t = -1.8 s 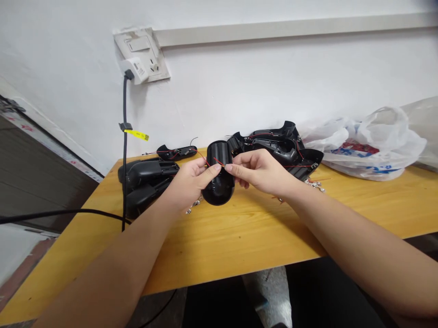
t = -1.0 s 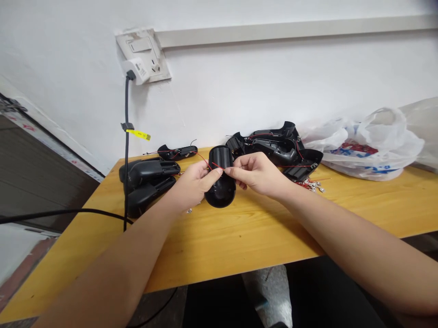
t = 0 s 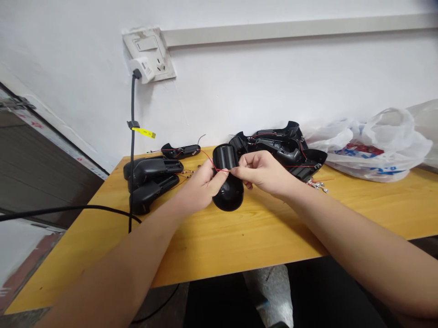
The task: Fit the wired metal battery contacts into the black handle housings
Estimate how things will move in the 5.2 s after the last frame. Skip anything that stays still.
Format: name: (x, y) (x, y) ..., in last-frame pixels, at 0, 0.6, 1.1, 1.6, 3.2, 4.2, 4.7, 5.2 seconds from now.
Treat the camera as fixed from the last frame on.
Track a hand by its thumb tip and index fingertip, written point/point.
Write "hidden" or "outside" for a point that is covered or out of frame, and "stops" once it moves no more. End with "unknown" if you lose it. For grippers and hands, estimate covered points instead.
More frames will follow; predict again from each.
black handle housing: (227, 178) (226, 187) (232, 169) (198, 153) (188, 156) stops
black handle housing: (239, 144) (239, 144) (239, 144) (239, 144) (235, 139) (218, 180) (219, 184) (219, 193)
left hand: (228, 169)/(228, 170) (224, 162)/(228, 170) (216, 148)/(234, 144) (204, 146)/(204, 143) unknown
right hand: (231, 172)/(246, 178) (225, 183)/(243, 184) (231, 164)/(246, 169) (232, 158)/(237, 164) (240, 164)/(238, 159) (245, 172)/(246, 174) (246, 152)/(250, 157) (241, 150)/(252, 161)

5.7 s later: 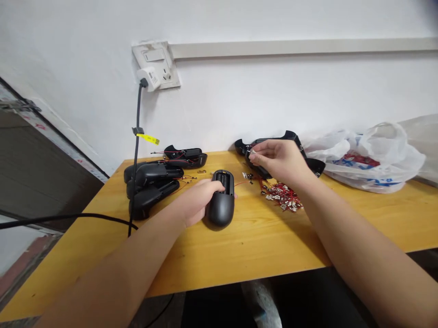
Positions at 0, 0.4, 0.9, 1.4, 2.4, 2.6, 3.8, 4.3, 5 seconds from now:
black handle housing: (221, 199) (229, 200) (232, 201) (237, 205) (230, 209) (233, 210) (230, 211) (228, 179) (197, 168)
metal battery contact plate: (251, 153) (229, 175) (231, 173) (229, 173) (228, 179) (228, 180) (230, 179) hidden hidden
left hand: (229, 188)/(230, 187) (235, 184)/(236, 182) (235, 186)/(239, 177) (228, 169)/(231, 186) (232, 173)/(216, 195) (231, 175)/(220, 196) (224, 181)/(214, 195) (230, 176)/(227, 164) (192, 152)/(202, 155)
right hand: (249, 158)/(251, 154) (233, 175)/(234, 177) (234, 176)/(233, 180) (232, 177)/(227, 172) (234, 179)/(230, 182) (232, 181)/(232, 182) (236, 185)/(239, 187) (241, 156)/(242, 163) (267, 195)/(264, 191)

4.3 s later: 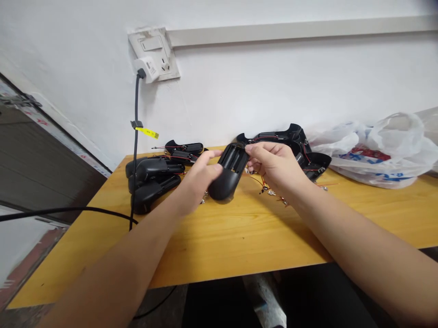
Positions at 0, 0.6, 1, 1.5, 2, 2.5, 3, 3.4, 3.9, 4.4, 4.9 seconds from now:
black handle housing: (229, 173) (197, 162) (211, 170) (216, 181) (212, 178) (217, 175) (219, 176) (224, 181) (217, 171) (222, 179) (222, 184)
battery contact with red wire: hidden hidden hidden (232, 167) (229, 171) (236, 166) (231, 178) (233, 184) (233, 167) (229, 165) (229, 171)
left hand: (231, 170)/(228, 158) (191, 146)/(202, 149) (207, 152)/(220, 160) (233, 177)/(229, 172) (233, 174)/(227, 167) (237, 181)/(230, 163) (242, 189)/(241, 169) (244, 193)/(241, 176) (228, 164)/(224, 160) (227, 159)/(228, 174) (230, 171)/(231, 171)
right hand: (242, 150)/(243, 157) (268, 190)/(266, 186) (267, 188)/(266, 191) (231, 169)/(236, 175) (227, 172)/(232, 181) (238, 170)/(249, 180) (233, 182)/(242, 191) (232, 185)/(242, 192) (236, 164)/(240, 179) (224, 169)/(238, 192) (226, 177)/(244, 195)

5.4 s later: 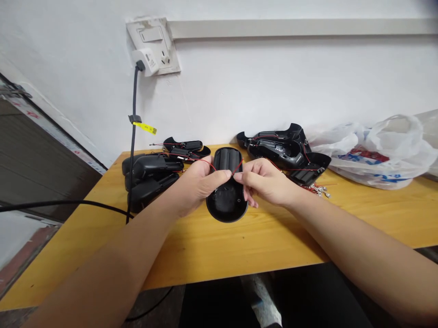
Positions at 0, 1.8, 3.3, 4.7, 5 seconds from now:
black handle housing: (227, 185) (232, 196) (245, 178) (169, 153) (155, 151)
black handle housing: (277, 151) (277, 151) (277, 151) (267, 148) (270, 150)
battery contact with red wire: (235, 173) (234, 194) hidden hidden hidden
left hand: (236, 172)/(234, 173) (227, 201)/(231, 180) (239, 213)/(241, 148) (174, 154)/(165, 135) (193, 153)/(187, 137)
right hand: (231, 180)/(247, 195) (230, 194)/(246, 199) (240, 185)/(244, 166) (253, 155)/(254, 148) (261, 157)/(265, 141)

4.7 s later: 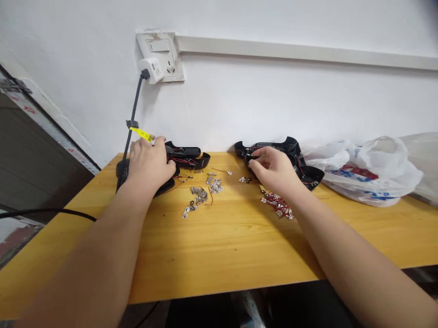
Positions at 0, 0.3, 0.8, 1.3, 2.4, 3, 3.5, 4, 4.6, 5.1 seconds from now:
black handle housing: (166, 157) (153, 154) (162, 154) stops
black handle housing: (264, 159) (267, 161) (285, 147) (224, 193) (224, 239) (227, 225) (225, 224) (225, 219) (228, 228) (232, 226)
metal battery contact plate: hidden hidden hidden hidden hidden (229, 189) (230, 179) (239, 170) (228, 188) (227, 192)
left hand: (172, 159)/(164, 140) (191, 159)/(186, 143) (203, 166)/(202, 155) unknown
right hand: (249, 165)/(251, 158) (258, 167)/(262, 151) (279, 139)/(278, 141) (223, 186)/(216, 178) (207, 162)/(208, 165) (232, 189)/(227, 183) (231, 181)/(232, 183) (239, 170)/(243, 171) (230, 191)/(232, 192) (232, 192)/(233, 195)

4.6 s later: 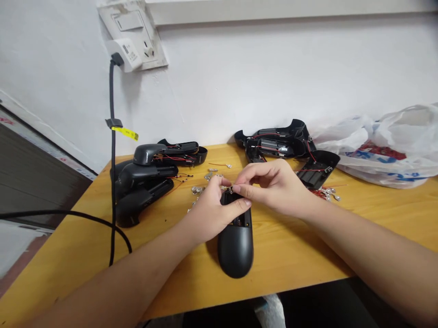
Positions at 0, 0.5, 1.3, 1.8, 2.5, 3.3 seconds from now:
black handle housing: (235, 232) (240, 230) (244, 227) (237, 231) (247, 237) (246, 241)
metal battery contact plate: (231, 189) (230, 192) (234, 186) (235, 189) (238, 193) (235, 196)
left hand: (252, 197)/(235, 187) (250, 202)/(232, 183) (232, 180)/(231, 181) (234, 185)/(230, 182) (232, 189)/(231, 183) (229, 195)/(231, 189)
right hand: (234, 192)/(236, 192) (236, 192)/(237, 195) (235, 196)/(240, 186) (239, 193)/(246, 201) (245, 198)/(257, 203) (246, 200)/(252, 206)

